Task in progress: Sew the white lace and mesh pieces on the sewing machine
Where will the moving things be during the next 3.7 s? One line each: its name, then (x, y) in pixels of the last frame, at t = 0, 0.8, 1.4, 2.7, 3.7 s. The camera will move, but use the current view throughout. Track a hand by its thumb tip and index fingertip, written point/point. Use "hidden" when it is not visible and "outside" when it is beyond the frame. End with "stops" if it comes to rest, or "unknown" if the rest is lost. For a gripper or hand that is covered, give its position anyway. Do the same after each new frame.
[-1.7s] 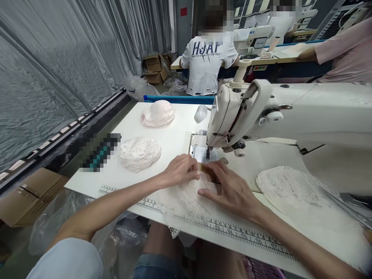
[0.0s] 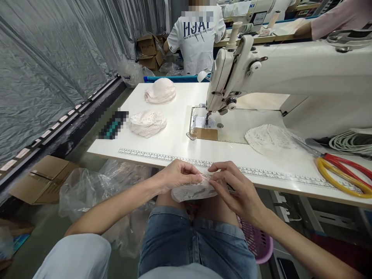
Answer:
white lace and mesh piece: (196, 190) (201, 188) (203, 189) (202, 190) (208, 189)
left hand: (207, 180)/(203, 180) (206, 184)/(205, 184) (207, 186)/(202, 186) (205, 185)/(204, 186) (214, 176)/(208, 177)
right hand: (215, 182)/(212, 183) (216, 195)/(215, 180) (210, 184)/(209, 181) (207, 182)/(210, 188) (214, 188)/(222, 192)

